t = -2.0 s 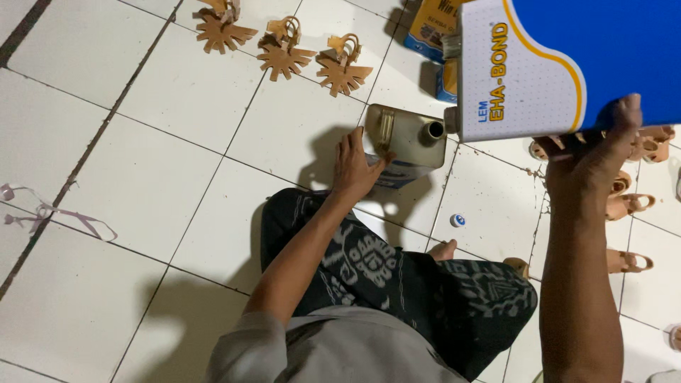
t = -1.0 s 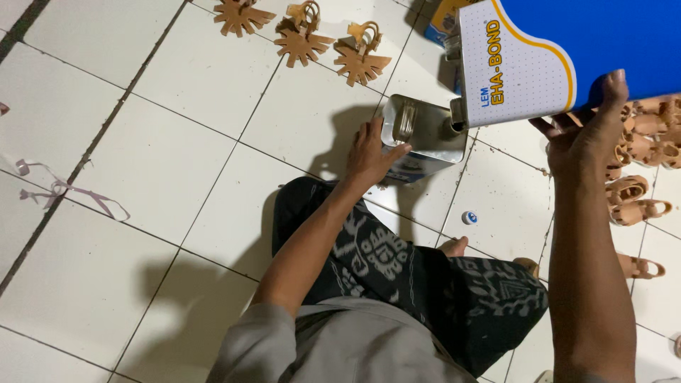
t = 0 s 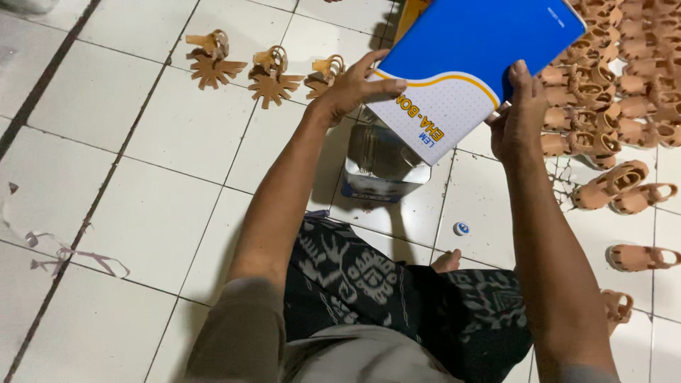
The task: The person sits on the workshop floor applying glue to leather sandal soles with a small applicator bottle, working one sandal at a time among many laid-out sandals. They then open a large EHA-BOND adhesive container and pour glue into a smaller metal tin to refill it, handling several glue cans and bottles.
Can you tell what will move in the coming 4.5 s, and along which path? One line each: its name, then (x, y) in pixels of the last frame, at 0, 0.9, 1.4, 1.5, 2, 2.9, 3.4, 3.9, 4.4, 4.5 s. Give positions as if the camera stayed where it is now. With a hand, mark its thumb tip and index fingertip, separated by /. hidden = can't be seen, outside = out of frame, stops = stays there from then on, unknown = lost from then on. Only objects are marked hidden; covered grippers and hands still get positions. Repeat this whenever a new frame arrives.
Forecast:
large blue and white EHA-BOND glue can: (473, 66) (382, 71) (357, 61) (351, 58) (350, 61) (343, 57) (339, 53) (346, 57) (345, 63) (344, 63)
left hand: (401, 93)/(389, 51) (356, 86)/(342, 62) (332, 90)/(322, 69) (328, 95)/(319, 71) (330, 105)/(326, 79) (327, 110)/(324, 88) (322, 108)/(323, 88) (330, 118)/(319, 95) (328, 123)/(321, 101) (327, 125)/(320, 102)
right hand: (521, 61)/(510, 64) (574, 248)/(537, 229) (559, 239)/(527, 224) (558, 239)/(526, 225) (557, 240)/(524, 226) (557, 242)/(523, 226) (555, 241)/(521, 226) (555, 242)/(521, 226) (550, 240)/(522, 227) (541, 235)/(520, 225)

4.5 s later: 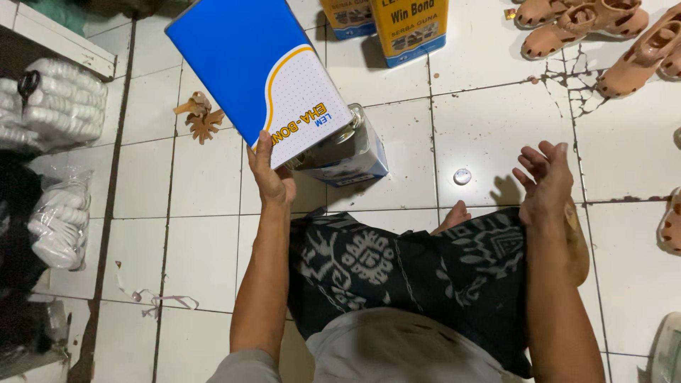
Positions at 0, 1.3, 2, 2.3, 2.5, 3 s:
large blue and white EHA-BOND glue can: (257, 74) (270, 69) (261, 74) (261, 75) (260, 73) (262, 70)
left hand: (263, 134)/(261, 115) (267, 120)/(262, 110) (251, 123)/(266, 109) (252, 124)/(264, 110) (250, 118)/(259, 102) (249, 114)/(245, 96)
right hand: (558, 147)/(539, 144) (411, 199)/(422, 187) stops

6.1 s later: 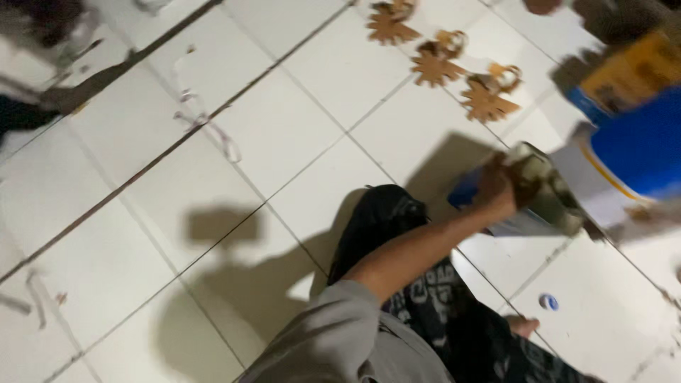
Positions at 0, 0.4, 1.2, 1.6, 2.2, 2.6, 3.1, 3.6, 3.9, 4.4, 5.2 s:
large blue and white EHA-BOND glue can: hidden hidden hidden outside outside (570, 113) (375, 67) (222, 69) (124, 62) (63, 68) outside
smaller metal tin with handle and spout: (527, 197) (522, 195) (525, 204) (525, 204) (534, 206) (473, 188) (357, 156) (246, 158) (200, 160) (179, 157) (97, 139)
left hand: (546, 177)/(535, 150) (561, 160)/(547, 140) (665, 170)/(651, 75) (660, 166)/(641, 56) (679, 178)/(666, 55) (582, 115)/(541, 24) (374, 57)/(307, 27) (219, 51)/(143, 33) (134, 61)/(16, 65) (78, 68)/outside outside

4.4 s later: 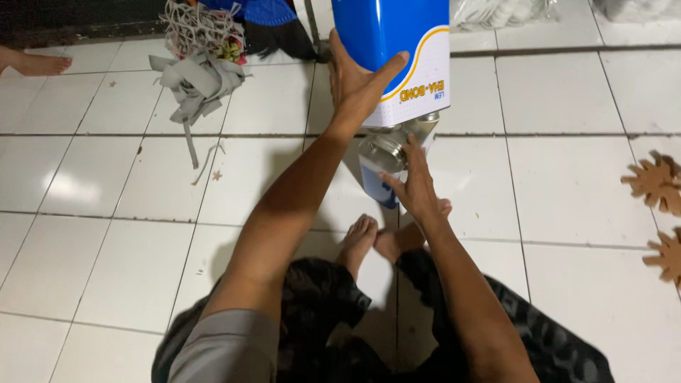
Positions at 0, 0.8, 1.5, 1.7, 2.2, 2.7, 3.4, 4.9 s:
large blue and white EHA-BOND glue can: (394, 53) outside outside outside outside outside outside outside
smaller metal tin with handle and spout: (394, 160) (350, 102) (292, 83) (279, 74) (279, 73) (268, 66) (248, 39) (240, 17)
left hand: (406, 60)/(331, 27) (358, 11)/outside outside outside outside outside outside outside
right hand: (381, 174)/(405, 141) (351, 131)/(368, 101) (302, 107)/(316, 70) (288, 98)/(302, 62) (279, 97)/(291, 61) (275, 97)/(283, 63) (265, 70)/(284, 38) (260, 54)/(276, 20)

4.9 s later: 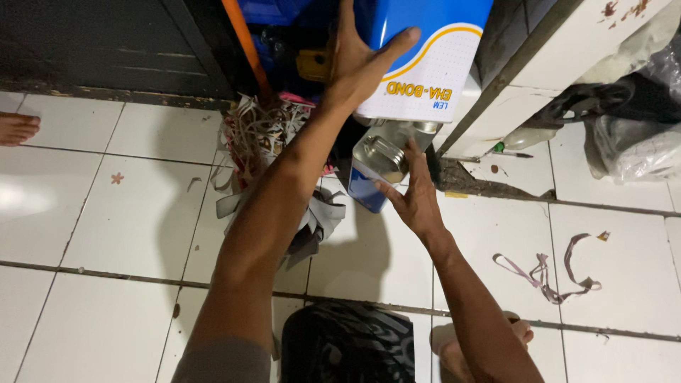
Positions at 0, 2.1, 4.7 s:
large blue and white EHA-BOND glue can: (420, 48) (456, 35) hidden
left hand: (415, 38)/outside (442, 66)/outside unknown
right hand: (377, 184)/(409, 139) (583, 33)/outside (361, 195)/(421, 157)

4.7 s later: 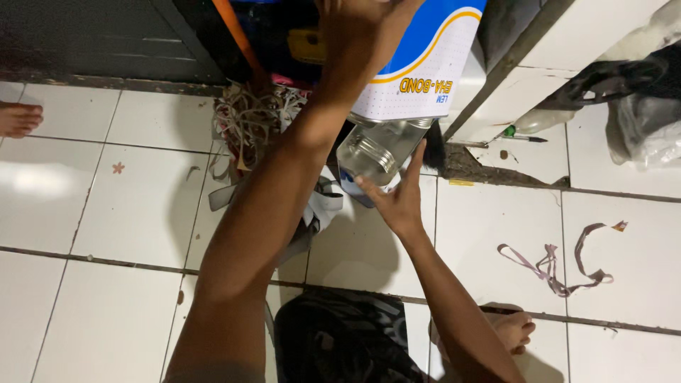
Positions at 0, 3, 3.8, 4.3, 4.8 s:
large blue and white EHA-BOND glue can: hidden hidden (419, 53) (425, 21) outside
right hand: (361, 184)/(425, 143) (371, 173)/(387, 132) (383, 182)/(397, 132) (443, 140)/(456, 116) outside

